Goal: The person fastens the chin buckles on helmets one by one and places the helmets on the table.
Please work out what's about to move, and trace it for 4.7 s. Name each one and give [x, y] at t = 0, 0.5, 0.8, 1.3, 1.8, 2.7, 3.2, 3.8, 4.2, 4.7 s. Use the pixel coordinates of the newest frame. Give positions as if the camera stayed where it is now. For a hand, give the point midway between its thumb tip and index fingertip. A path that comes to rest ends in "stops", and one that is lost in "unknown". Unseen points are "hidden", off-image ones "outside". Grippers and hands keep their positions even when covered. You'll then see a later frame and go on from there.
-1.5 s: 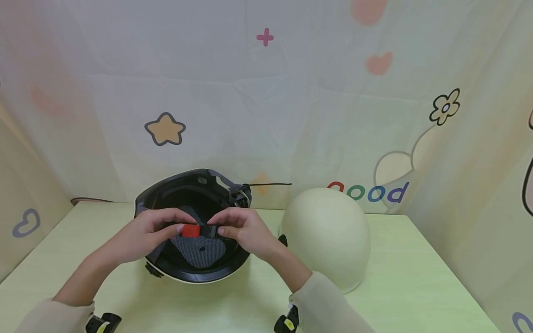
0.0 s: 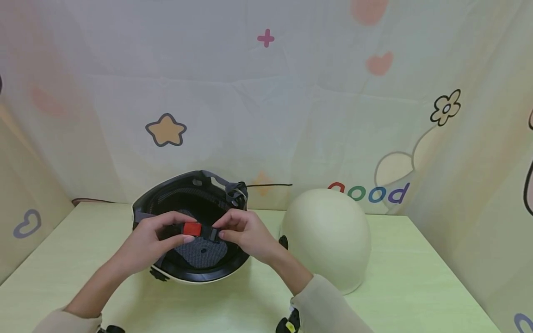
left hand: [202, 227] [203, 227] [201, 228] [201, 231] [201, 235] [204, 235] [204, 236] [205, 238] stops
right hand: [223, 227] [220, 229] [223, 229] [221, 230] [220, 232] [221, 232] [221, 234] [220, 236] [219, 237] [215, 241]

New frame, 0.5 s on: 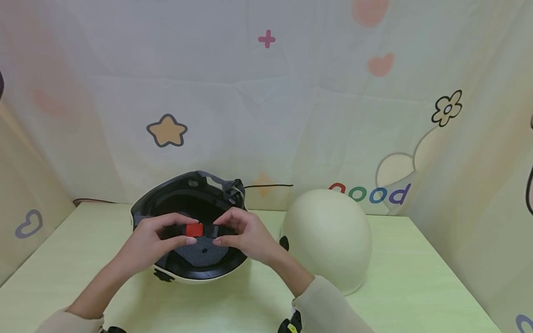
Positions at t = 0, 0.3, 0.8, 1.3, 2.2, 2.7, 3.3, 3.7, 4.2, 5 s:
cream helmet with black lining and chin strap: [192, 228] [192, 229] [193, 229] [196, 231] [201, 232] stops
left hand: [203, 227] [202, 229] [202, 231] [202, 235] [204, 235] [205, 236] [206, 238] [206, 239] [206, 241] [207, 236]
right hand: [221, 230] [223, 230] [222, 231] [221, 232] [222, 232] [221, 234] [221, 237] [220, 238] [216, 241] [226, 239]

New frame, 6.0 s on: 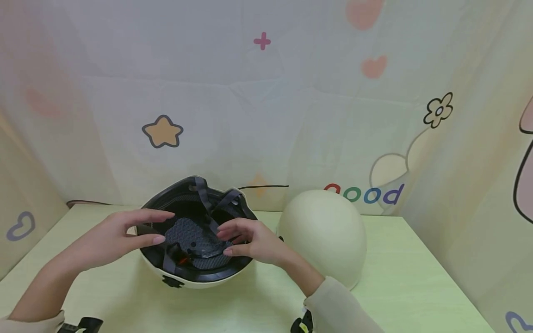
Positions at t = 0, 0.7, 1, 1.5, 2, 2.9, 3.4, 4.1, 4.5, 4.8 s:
cream helmet with black lining and chin strap: [197, 232] [198, 233] [200, 233] [202, 233] [204, 232] [202, 236] [205, 234] [207, 233] [212, 231] [213, 231]
left hand: [179, 222] [141, 226] [149, 223] [157, 221] [158, 218] [162, 230] [166, 228] [167, 227] [173, 220] [174, 230]
right hand: [227, 236] [210, 262] [215, 263] [225, 269] [227, 266] [238, 224] [241, 219] [243, 225] [251, 220] [254, 218]

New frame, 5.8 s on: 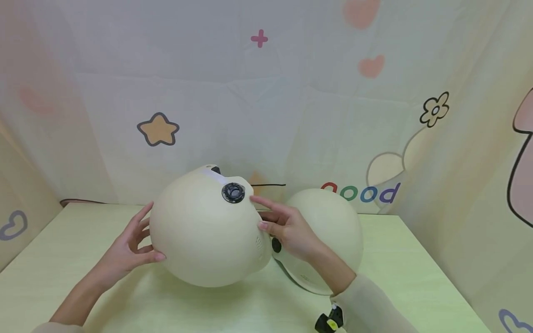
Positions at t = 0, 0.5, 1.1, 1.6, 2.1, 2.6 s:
left hand: [167, 224] [162, 218] [170, 212] [168, 225] [170, 224] [169, 215]
right hand: [258, 208] [258, 206] [258, 209] [257, 210] [257, 216] [254, 222]

